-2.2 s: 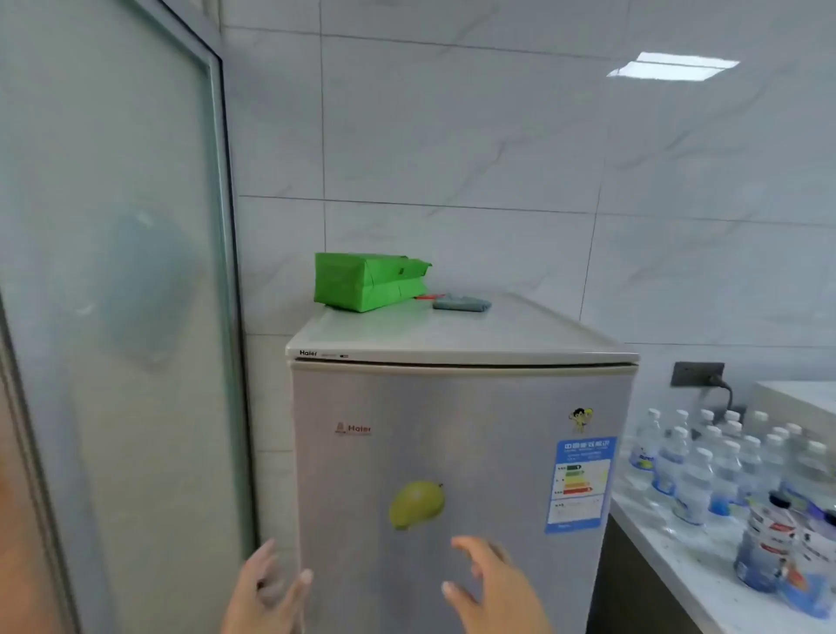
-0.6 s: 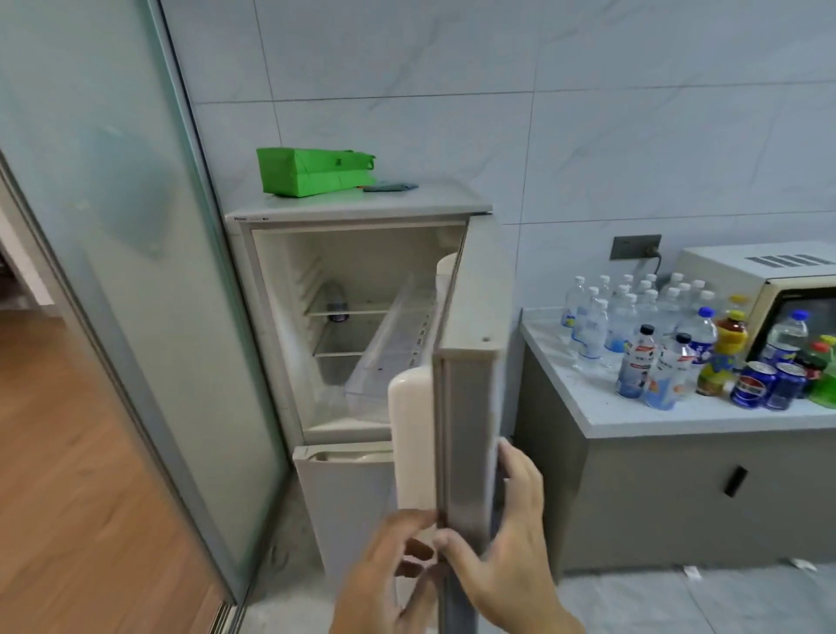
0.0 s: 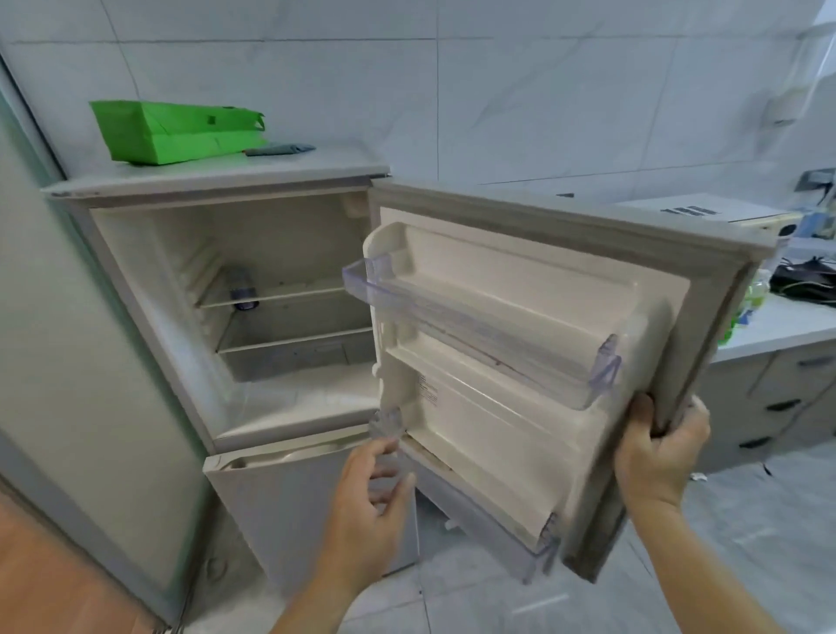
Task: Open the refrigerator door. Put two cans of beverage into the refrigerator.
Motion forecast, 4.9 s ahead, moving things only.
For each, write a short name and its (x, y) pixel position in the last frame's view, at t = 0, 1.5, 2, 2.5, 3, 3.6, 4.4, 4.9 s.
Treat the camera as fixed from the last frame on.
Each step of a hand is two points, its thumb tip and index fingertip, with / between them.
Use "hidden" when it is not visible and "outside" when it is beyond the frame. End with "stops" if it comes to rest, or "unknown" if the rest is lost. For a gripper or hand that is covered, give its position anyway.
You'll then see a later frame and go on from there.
silver upper refrigerator door: (516, 366) (468, 303) (465, 346) stops
blue Pepsi can: (656, 331) (656, 331) (656, 331) (656, 331) (656, 331) (657, 332) (727, 460) outside
blue Pepsi can: (680, 330) (680, 330) (680, 330) (680, 330) (680, 330) (686, 324) (717, 410) (649, 555)
left hand: (410, 476)/(403, 442) (631, 411)/(624, 393) (653, 386)/(641, 367) (678, 375)/(671, 371) (685, 337)/(646, 327) (676, 336)/(645, 326) (732, 448)/(697, 451) (685, 626)/(624, 633)
right hand: (644, 398)/(658, 389) (624, 274)/(620, 270) (711, 396)/(706, 400) (723, 383)/(721, 381) (703, 332)/(707, 322) (680, 331)/(687, 313) (711, 415)/(697, 394) (637, 564)/(614, 535)

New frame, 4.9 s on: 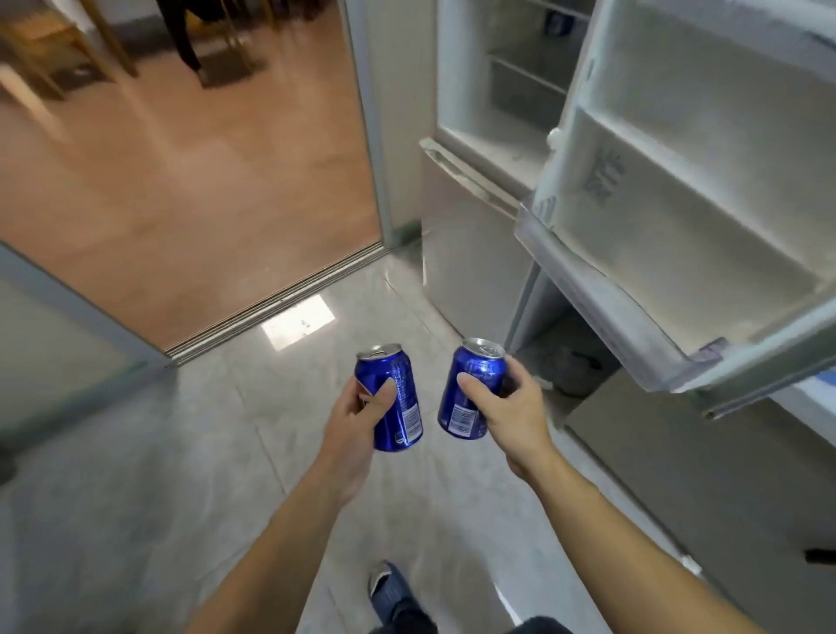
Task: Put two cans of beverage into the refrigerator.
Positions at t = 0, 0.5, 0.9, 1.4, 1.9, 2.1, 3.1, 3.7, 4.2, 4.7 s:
blue Pepsi can: (389, 399) (333, 234) (386, 115) (453, 54) (467, 37) (466, 34) (494, 32) (522, 30) stops
blue Pepsi can: (472, 388) (406, 248) (453, 156) (527, 76) (540, 51) (550, 41) (555, 29) stops
left hand: (396, 387)/(393, 369) (340, 220)/(342, 221) (394, 101)/(395, 110) (460, 37)/(463, 51) (476, 25)/(474, 24) (474, 22)/(474, 24) (498, 16)/(500, 15) (467, 38)/(473, 34) (466, 66)/(469, 65) (479, 144)/(479, 146)
right hand: (459, 381)/(477, 357) (388, 229)/(411, 214) (437, 134)/(457, 123) (505, 45)/(530, 41) (514, 28)/(541, 21) (525, 24)/(546, 17) (476, 45)/(500, 27) (501, 34)/(527, 29) (508, 45)/(525, 37) (494, 186)/(504, 179)

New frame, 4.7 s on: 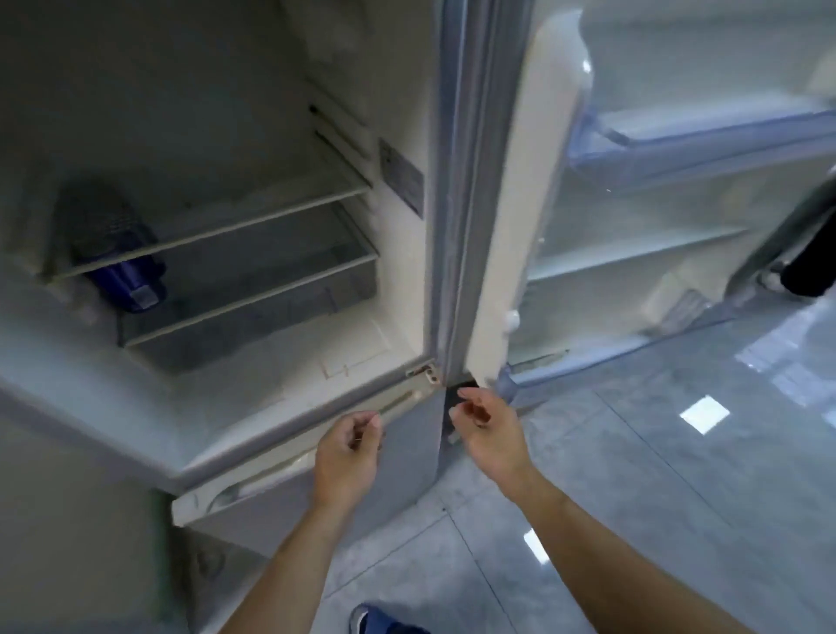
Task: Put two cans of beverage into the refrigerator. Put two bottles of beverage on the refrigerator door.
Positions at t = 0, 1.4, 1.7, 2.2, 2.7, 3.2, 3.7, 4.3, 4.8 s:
left hand: (375, 417)/(380, 419) (643, 476)/(640, 481) (682, 453)/(678, 458) (674, 407)/(674, 414) (718, 316)/(718, 317) (745, 262)/(741, 268) (746, 190)/(722, 185) (740, 139)/(713, 123) (744, 145)/(716, 127)
right hand: (454, 416)/(455, 401) outside outside outside outside (805, 283)/(802, 287) (774, 184)/(768, 174) (759, 167)/(770, 150) (765, 168)/(770, 151)

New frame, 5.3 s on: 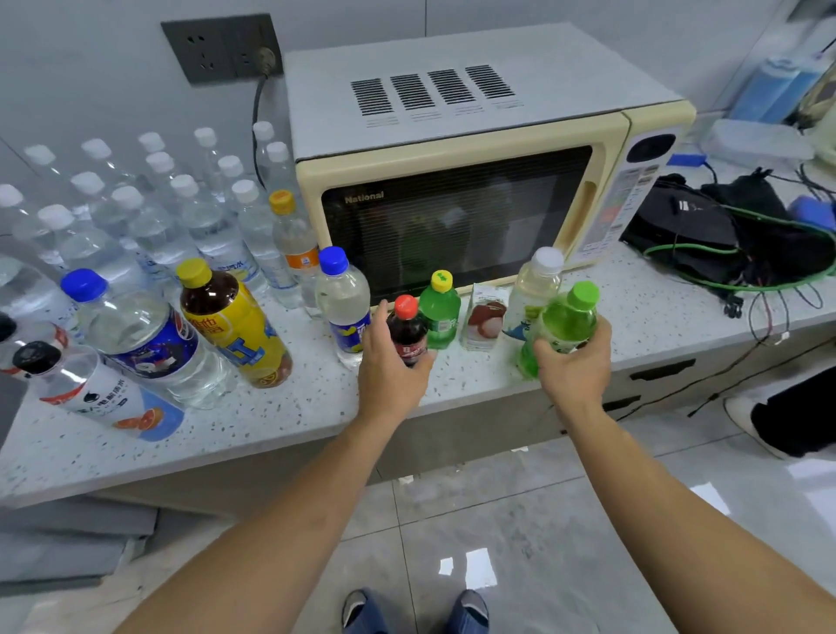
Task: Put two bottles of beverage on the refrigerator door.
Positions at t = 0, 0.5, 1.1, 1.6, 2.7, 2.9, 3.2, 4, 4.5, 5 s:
small red-capped cola bottle: (408, 335) (407, 331) (379, 388) (303, 479) outside outside outside outside outside outside
small green soda bottle with yellow cap: (439, 311) (439, 311) (427, 316) (383, 429) outside outside outside outside outside outside
left hand: (434, 351)/(386, 300) (435, 346)/(397, 304) (403, 397)/(375, 363) (299, 485)/(300, 459) outside unknown
right hand: (537, 340)/(571, 317) (545, 329)/(597, 312) (419, 300)/(433, 286) (406, 377)/(397, 376) outside outside outside outside outside outside

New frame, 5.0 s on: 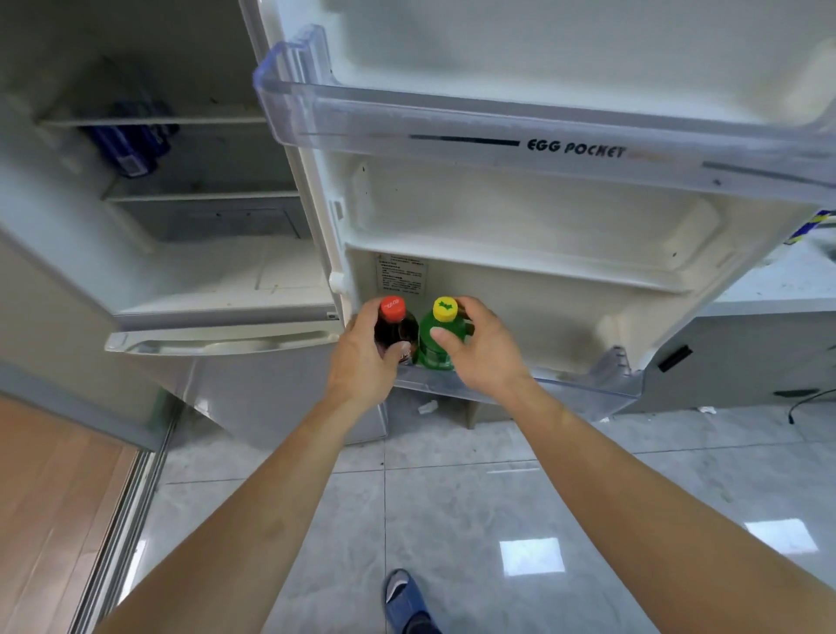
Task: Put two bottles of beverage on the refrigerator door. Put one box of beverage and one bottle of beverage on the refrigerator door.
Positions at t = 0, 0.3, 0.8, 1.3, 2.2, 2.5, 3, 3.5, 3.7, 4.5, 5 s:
small white and brown drink carton: outside outside outside outside outside outside outside outside outside (817, 278) (763, 367)
pale drink bottle with white cap: outside outside outside outside outside outside outside outside outside outside (828, 356)
left hand: (404, 343)/(392, 300) (417, 355)/(371, 315) (598, 485)/(595, 464) (605, 506)/(604, 494) outside outside outside outside outside (835, 277)/(822, 272) (806, 373)/(774, 364)
right hand: (433, 328)/(444, 304) (498, 360)/(506, 335) (826, 550)/outside outside outside outside outside outside outside outside outside

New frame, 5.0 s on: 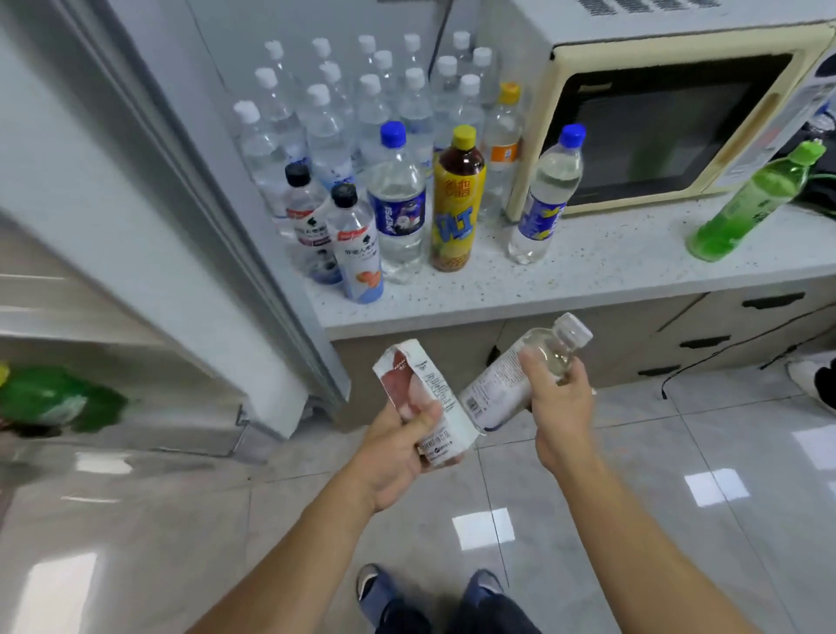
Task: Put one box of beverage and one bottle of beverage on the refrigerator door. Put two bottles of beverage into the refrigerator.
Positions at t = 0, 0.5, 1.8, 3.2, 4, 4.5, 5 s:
small white and brown drink carton: (425, 401) (272, 548) (103, 413) (85, 413) stops
pale drink bottle with white cap: (522, 375) (400, 477) (178, 401) (173, 409) stops
large clear bottle with blue cap and label: (398, 205) (398, 205) (398, 205) (398, 205) (398, 205) (401, 210) (416, 225)
yellow-labelled lemon tea bottle: (456, 201) (456, 201) (456, 201) (456, 201) (456, 201) (456, 204) (468, 215)
left hand: (444, 411)/(445, 394) (273, 555)/(285, 530) (111, 426)/(106, 396) (376, 435)/(373, 426) (361, 215)/(327, 198) (414, 143)/(373, 109) (448, 168)/(432, 161)
right hand: (521, 351)/(535, 348) (375, 487)/(405, 437) (148, 435)/(186, 364) (504, 422)/(496, 430) (429, 213)/(432, 194) (444, 157)/(454, 132) (459, 174)/(472, 170)

